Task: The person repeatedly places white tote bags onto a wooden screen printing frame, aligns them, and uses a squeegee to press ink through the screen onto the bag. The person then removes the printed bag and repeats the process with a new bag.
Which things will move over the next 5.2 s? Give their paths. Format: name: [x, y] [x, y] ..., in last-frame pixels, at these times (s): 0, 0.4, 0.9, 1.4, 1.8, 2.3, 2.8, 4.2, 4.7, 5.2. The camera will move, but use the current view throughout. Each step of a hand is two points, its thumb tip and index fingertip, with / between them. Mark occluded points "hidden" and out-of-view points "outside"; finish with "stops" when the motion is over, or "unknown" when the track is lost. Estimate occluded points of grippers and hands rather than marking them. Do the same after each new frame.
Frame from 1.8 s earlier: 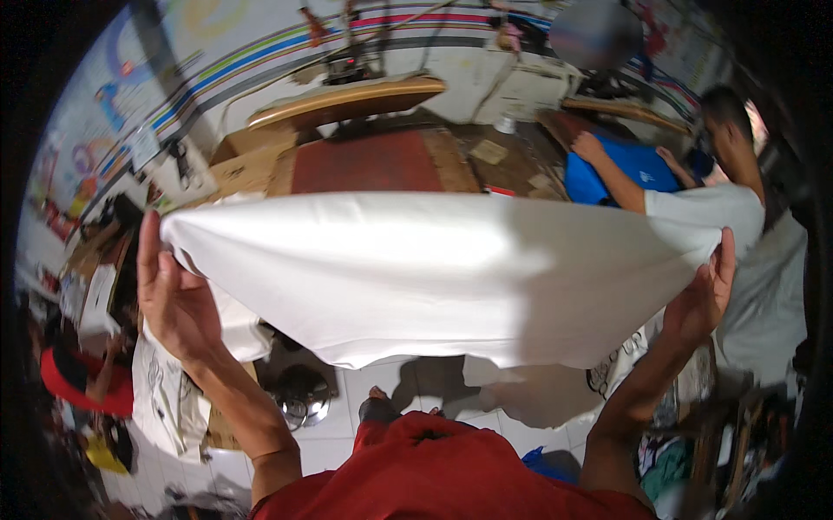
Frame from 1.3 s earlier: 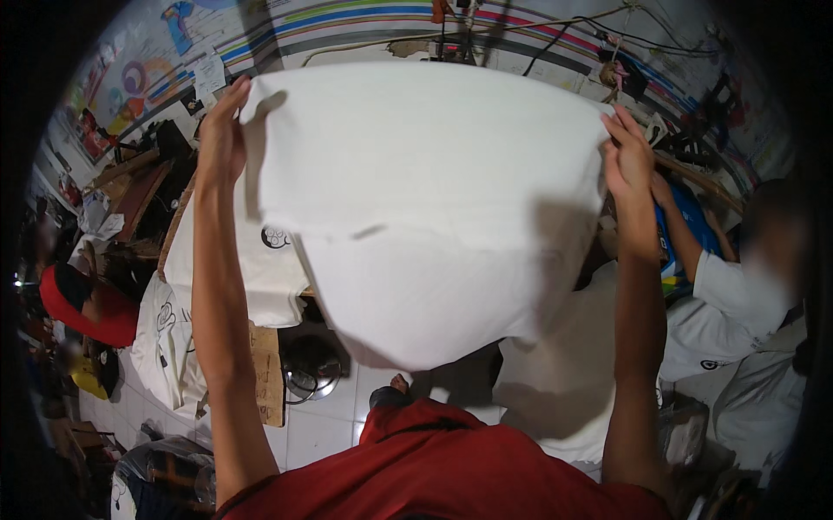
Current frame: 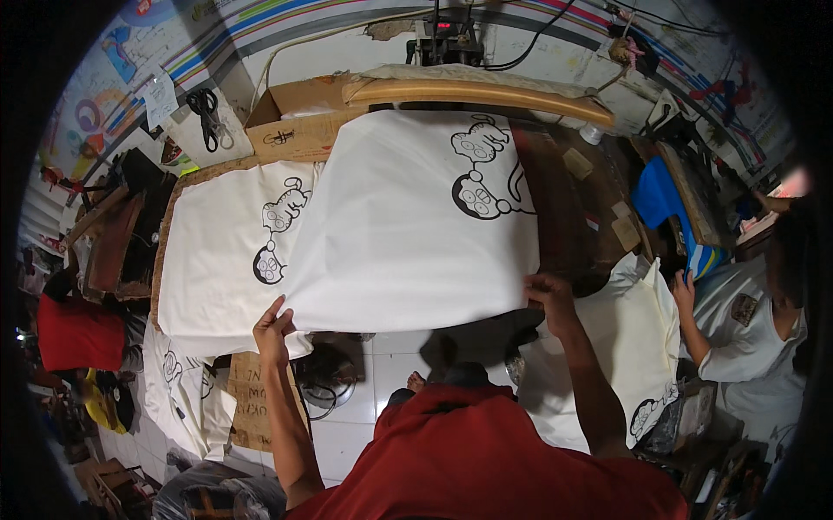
white cloth with cartoon print: [416, 221] [417, 232] [356, 213] [356, 213] [356, 213] [356, 213] [356, 213] [421, 224] [424, 215] [397, 224]
heat press lid with handle: [475, 91] [475, 91] [474, 124] [472, 153] [456, 159] [451, 159] [459, 164] hidden [492, 97] [567, 97]
left hand: [290, 314]/[283, 299] [290, 329]/[284, 316] [287, 290]/[276, 279] [264, 206]/[250, 197] [545, 147]/[511, 117] [530, 168]/[505, 140] [510, 162]/[495, 138] [321, 277]/[335, 285] [344, 301]/[359, 297] [268, 294]/[271, 281]
right hand: [526, 289]/[526, 280] [516, 306]/[515, 297] unknown

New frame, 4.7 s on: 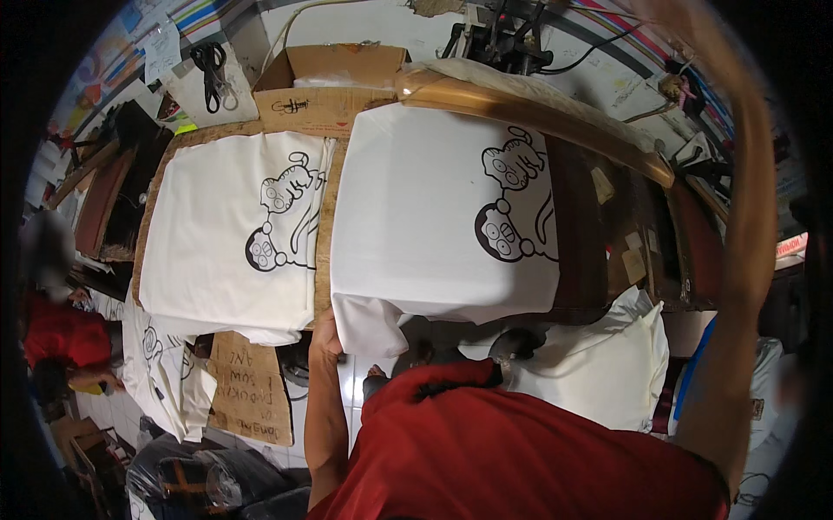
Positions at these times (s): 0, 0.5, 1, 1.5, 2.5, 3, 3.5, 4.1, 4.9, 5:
white cloth with cartoon print: [440, 218] [409, 243] [254, 283] [162, 283] [144, 208] [117, 154] [109, 303] [153, 277] [188, 203] [181, 191]
heat press lid with handle: [534, 104] [506, 107] stops
left hand: [342, 299]/[357, 295] [263, 295]/[267, 279] unknown
right hand: [655, 108]/[638, 74] [527, 318]/[523, 304] [661, 109]/[663, 73] [462, 0]/outside [221, 44]/[259, 11] [196, 98]/[257, 38] [276, 301]/[300, 259] [309, 338]/[317, 310] [317, 151]/[324, 145] [317, 144]/[324, 138]

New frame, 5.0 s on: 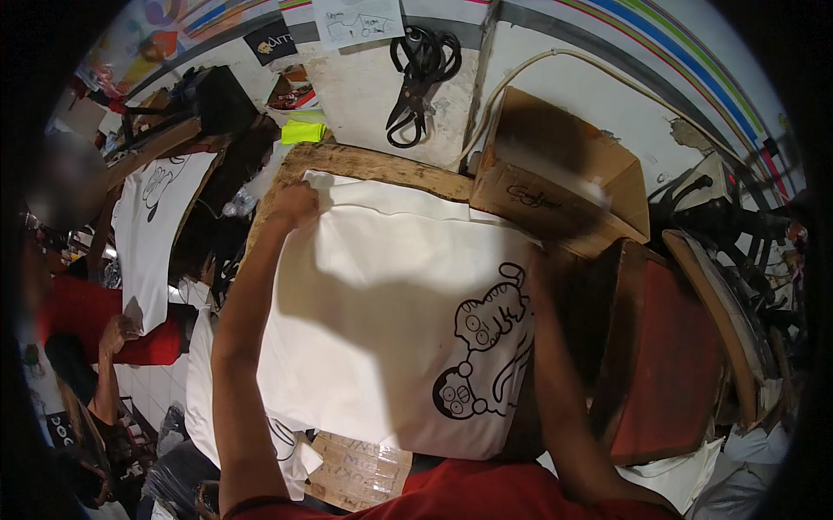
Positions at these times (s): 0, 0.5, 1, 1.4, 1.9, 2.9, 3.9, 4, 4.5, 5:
white cloth with cartoon print: [397, 325] [391, 311] [394, 313] [389, 317] [394, 312] [377, 313] stops
white cloth with cartoon print: [670, 477] [670, 477] [670, 477] [670, 477] [670, 477] [656, 484] outside outside outside outside
left hand: [317, 211]/[315, 205] [308, 183]/[308, 177] [375, 213]/[358, 186] [424, 269]/[393, 237] [434, 360]/[415, 328] [620, 463]/[620, 456] outside outside unknown
right hand: [530, 244]/[534, 235] [543, 241]/[547, 239] [503, 248]/[519, 232] [479, 255]/[501, 239] [505, 498]/[508, 474] outside outside outside outside unknown

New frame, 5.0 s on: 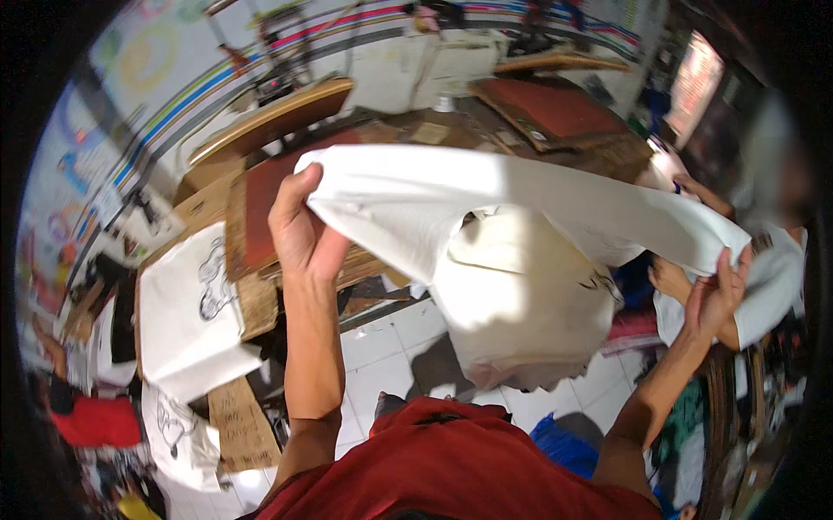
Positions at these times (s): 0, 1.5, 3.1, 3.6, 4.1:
white cloth with cartoon print: [521, 192] [287, 226] [224, 224] stops
heat press lid with handle: [271, 120] [271, 120] hidden [276, 174] [294, 176]
left hand: [308, 173]/[326, 151] [228, 292]/[219, 280] [208, 320]/[199, 322] [256, 128]/[256, 124] [296, 148]/[288, 142]
right hand: [728, 250]/[741, 235] [370, 215]/[371, 202] unknown

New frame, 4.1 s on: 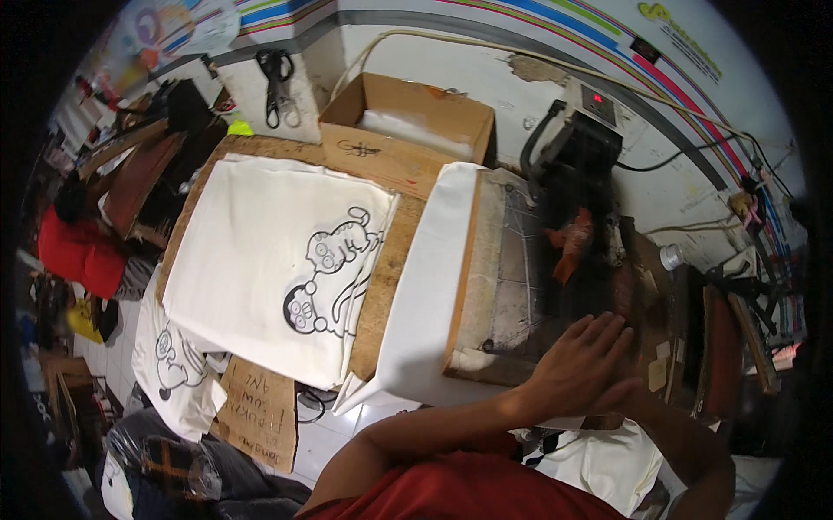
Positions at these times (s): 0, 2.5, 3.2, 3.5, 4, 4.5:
white cloth with cartoon print: [423, 292] [423, 292] [423, 292] [478, 346] [485, 417] [383, 460]
heat press lid with handle: [547, 279] hidden [607, 231] stops
left hand: [632, 384]/[623, 329] [307, 282]/[297, 270] [314, 339]/[318, 351] [360, 366]/[390, 371] [285, 383]/[284, 362] [210, 395]/[206, 377]

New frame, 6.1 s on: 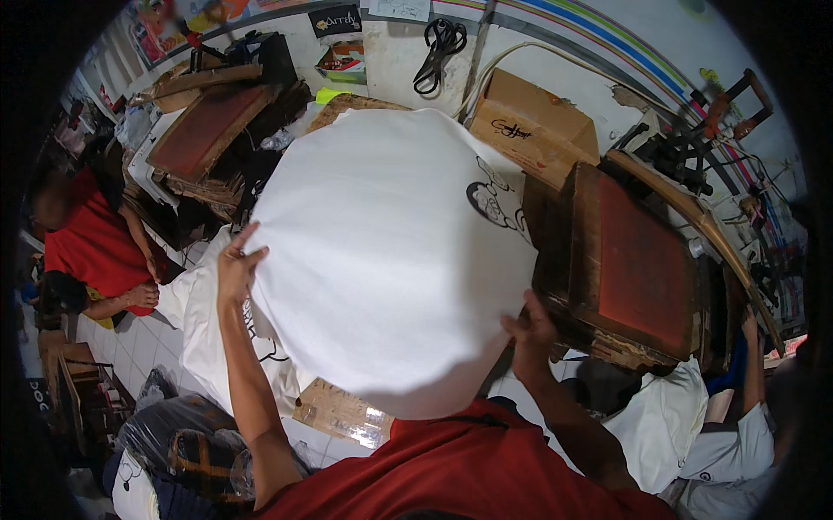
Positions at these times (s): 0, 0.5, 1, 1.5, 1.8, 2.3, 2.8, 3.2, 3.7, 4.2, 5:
white cloth with cartoon print: [391, 253] [392, 232] [410, 212] [422, 201] [420, 198] [433, 176] [459, 224] [490, 271] stops
white cloth with cartoon print: [657, 422] [657, 422] [657, 422] [657, 422] [657, 422] [657, 422] [657, 422] [657, 422] [661, 438] [705, 445] [677, 335]
left hand: [266, 250]/[259, 223] [282, 296]/[277, 273] [316, 183]/[306, 174] [344, 126]/[341, 127] [343, 126]/[342, 122] [489, 242]/[479, 209] [479, 294]/[465, 262] [582, 393]/[582, 386] [617, 388]/[613, 384] [677, 384]/[674, 382] [718, 242]/[711, 189]
right hand: [505, 319]/[525, 291] [471, 361]/[483, 335] [509, 209]/[517, 210] [512, 182]/[514, 182] [514, 182]/[519, 178] [453, 169]/[463, 151] [535, 339]/[532, 316] [645, 452]/[651, 445] [648, 497]/[650, 495] [708, 509]/[720, 500] [775, 338]/[781, 322]

